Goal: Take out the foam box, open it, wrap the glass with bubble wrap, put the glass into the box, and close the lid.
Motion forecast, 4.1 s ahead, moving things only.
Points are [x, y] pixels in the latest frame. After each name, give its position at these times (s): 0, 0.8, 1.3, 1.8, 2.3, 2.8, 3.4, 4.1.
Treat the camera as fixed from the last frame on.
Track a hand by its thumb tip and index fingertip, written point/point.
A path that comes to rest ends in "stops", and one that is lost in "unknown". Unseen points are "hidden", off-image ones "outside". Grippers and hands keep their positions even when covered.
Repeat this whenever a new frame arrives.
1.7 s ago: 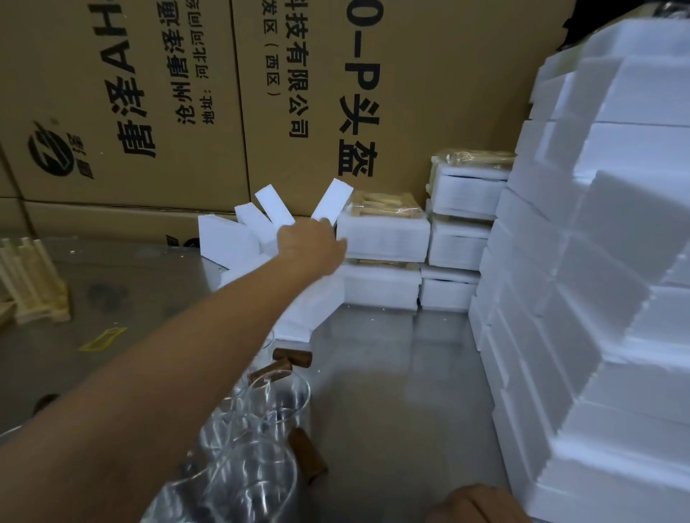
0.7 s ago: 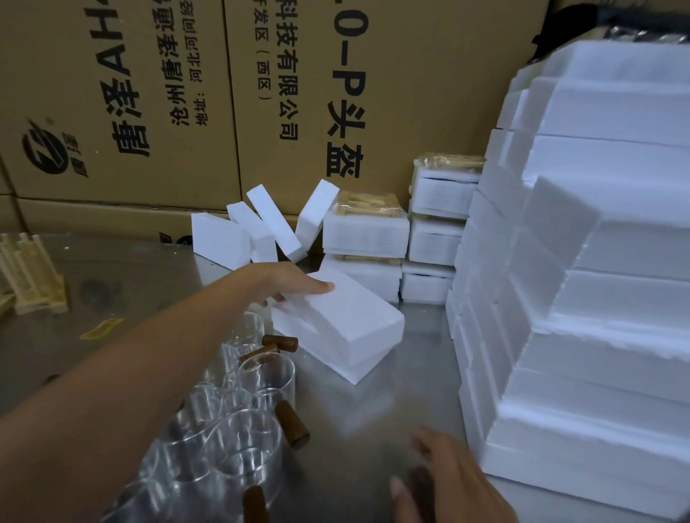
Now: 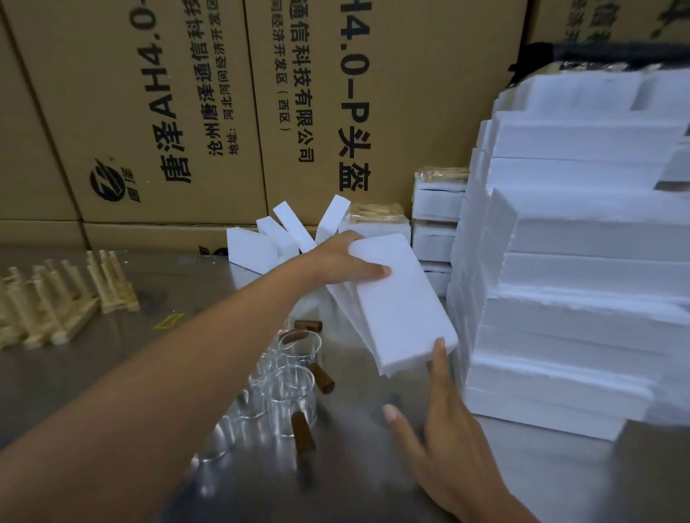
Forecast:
white foam box lid: [399, 300] [572, 439] [636, 492] [659, 479] [516, 446] [455, 491] [449, 505] [441, 505]
white foam box base: [364, 329] outside outside outside stops
glass cup with wooden handle: [292, 399] [292, 399] [292, 399] [292, 399] [292, 399] [292, 399] [290, 399] [446, 359]
left hand: [389, 262]/[367, 239] [467, 428]/[491, 416] outside/[525, 493] [548, 500]/[551, 513] [386, 472]/[400, 479] [283, 434]/[285, 432] [310, 418]/[301, 417] [503, 399]/[483, 404]
right hand: [382, 409]/[446, 338] outside outside outside outside/[634, 460] outside/[384, 510] outside/[351, 463] [485, 447]/[517, 459]

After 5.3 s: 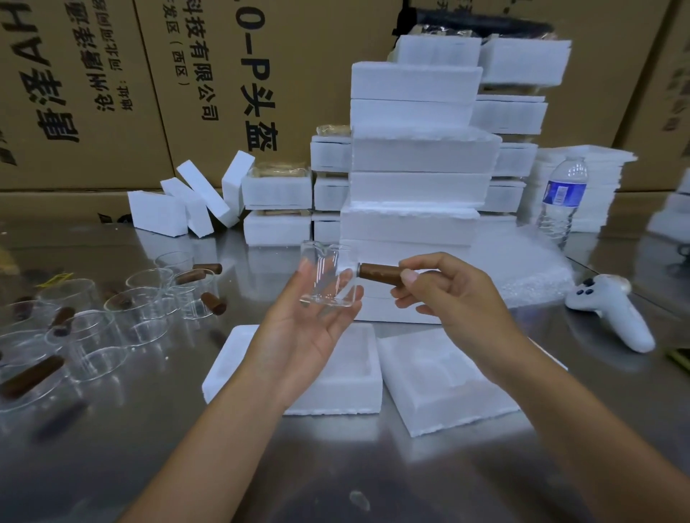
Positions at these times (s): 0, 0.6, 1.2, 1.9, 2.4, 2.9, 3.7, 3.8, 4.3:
glass cup with wooden handle: [330, 274] [326, 275] [331, 275] [275, 255] [291, 261] [350, 287] [439, 218] [440, 218] [425, 224]
bubble wrap sheet: hidden [521, 262] [516, 268] [451, 258] [358, 376] [375, 377] [389, 370] [384, 368] [384, 311]
left hand: [313, 260]/[345, 261] [315, 264]/[340, 255] [322, 268]/[342, 255] [253, 245]/[289, 240] [278, 249]/[301, 237] [342, 281]/[350, 253] [436, 323]/[412, 309] [430, 320]/[412, 311] [355, 273]/[363, 285]
right hand: [401, 270]/[396, 267] [486, 270]/[485, 268] [479, 305]/[488, 313] [408, 248]/[403, 251] [345, 301]/[347, 311] [383, 295]/[372, 297] [447, 253]/[452, 243] [447, 253]/[452, 243] [440, 254]/[436, 248]

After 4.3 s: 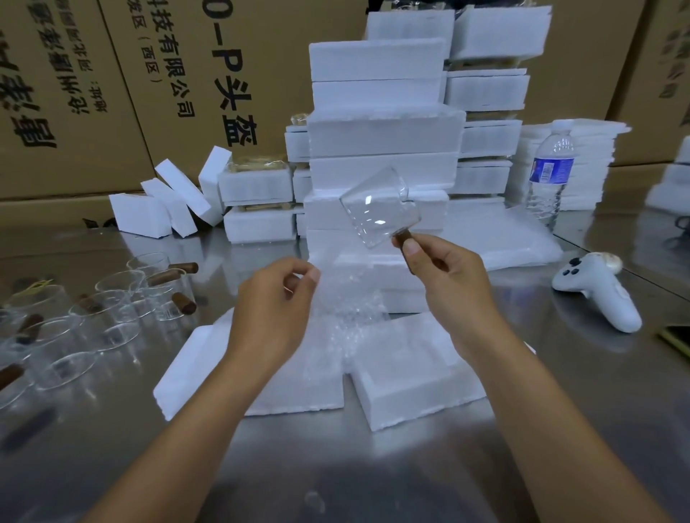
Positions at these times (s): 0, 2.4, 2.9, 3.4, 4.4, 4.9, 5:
glass cup with wooden handle: [379, 208] [353, 223] [323, 264] [300, 275] [301, 290] [324, 301] [329, 306]
bubble wrap sheet: [345, 302] [367, 269] [377, 294] [361, 288] [342, 249] [390, 263] [396, 268]
left hand: [315, 264]/[322, 277] [286, 273]/[286, 237] [300, 281]/[317, 250] [267, 248]/[296, 256] [293, 279]/[308, 251] [362, 329]/[341, 264] [365, 332]/[348, 277]
right hand: [401, 239]/[394, 233] [367, 275]/[349, 276] unknown

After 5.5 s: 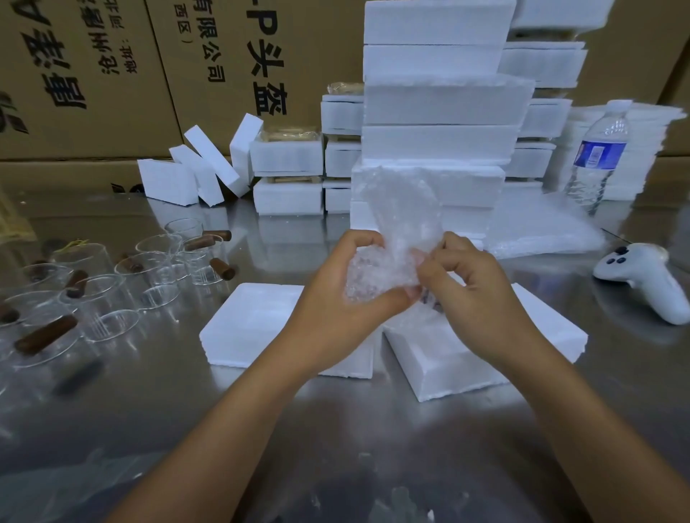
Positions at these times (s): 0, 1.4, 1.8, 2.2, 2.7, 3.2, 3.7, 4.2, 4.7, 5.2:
white foam box lid: [288, 330] [288, 330] [288, 330] [288, 330] [288, 330] [288, 330] [277, 329] [278, 332] [342, 289] [424, 235]
white foam box base: [474, 347] [474, 347] [474, 347] [474, 347] [474, 347] [474, 352] [463, 348] [474, 344] [438, 334] [402, 349]
glass cup with wooden handle: [383, 275] [422, 315] [370, 259] [446, 274] [447, 307] [445, 315] [436, 313] stops
bubble wrap sheet: [397, 243] [422, 315] [389, 256] [448, 274] [447, 307] [445, 315] stops
left hand: [426, 289]/[401, 246] [437, 342]/[447, 270] [409, 268]/[367, 222] [430, 312]/[419, 229] [389, 303]/[427, 283] [461, 362]/[449, 278] [366, 308]/[355, 278] [372, 321]/[370, 287] unknown
right hand: [403, 251]/[410, 295] [408, 306]/[396, 266] [461, 217]/[451, 225] [487, 238]/[481, 247] [479, 263]/[472, 282] [462, 278]/[481, 271] [516, 275]/[521, 268] [531, 292]/[529, 290] [500, 294]/[501, 299] [564, 192]/[494, 202]

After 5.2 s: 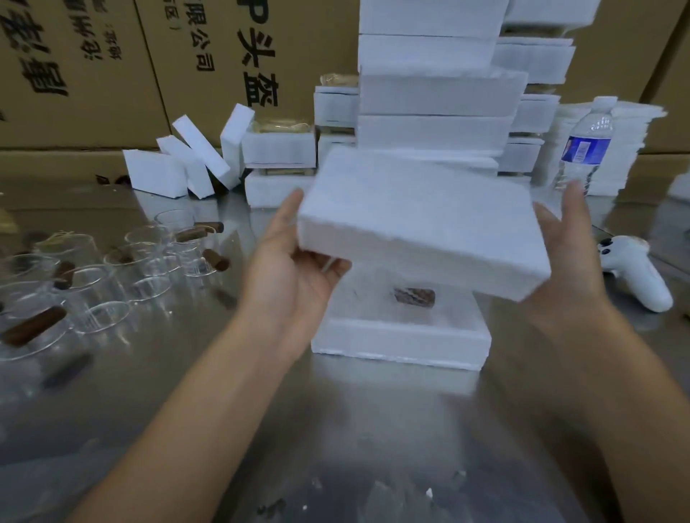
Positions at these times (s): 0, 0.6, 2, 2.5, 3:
white foam box lid: [423, 221] [412, 269] [476, 74] outside outside
white foam box base: [401, 324] [401, 324] [439, 219] outside [440, 30]
left hand: [309, 220]/[320, 183] [321, 240]/[330, 223] [326, 57]/[360, 110] outside outside
right hand: [555, 182]/[488, 192] [472, 219]/[458, 238] [558, 143]/[518, 168] outside outside

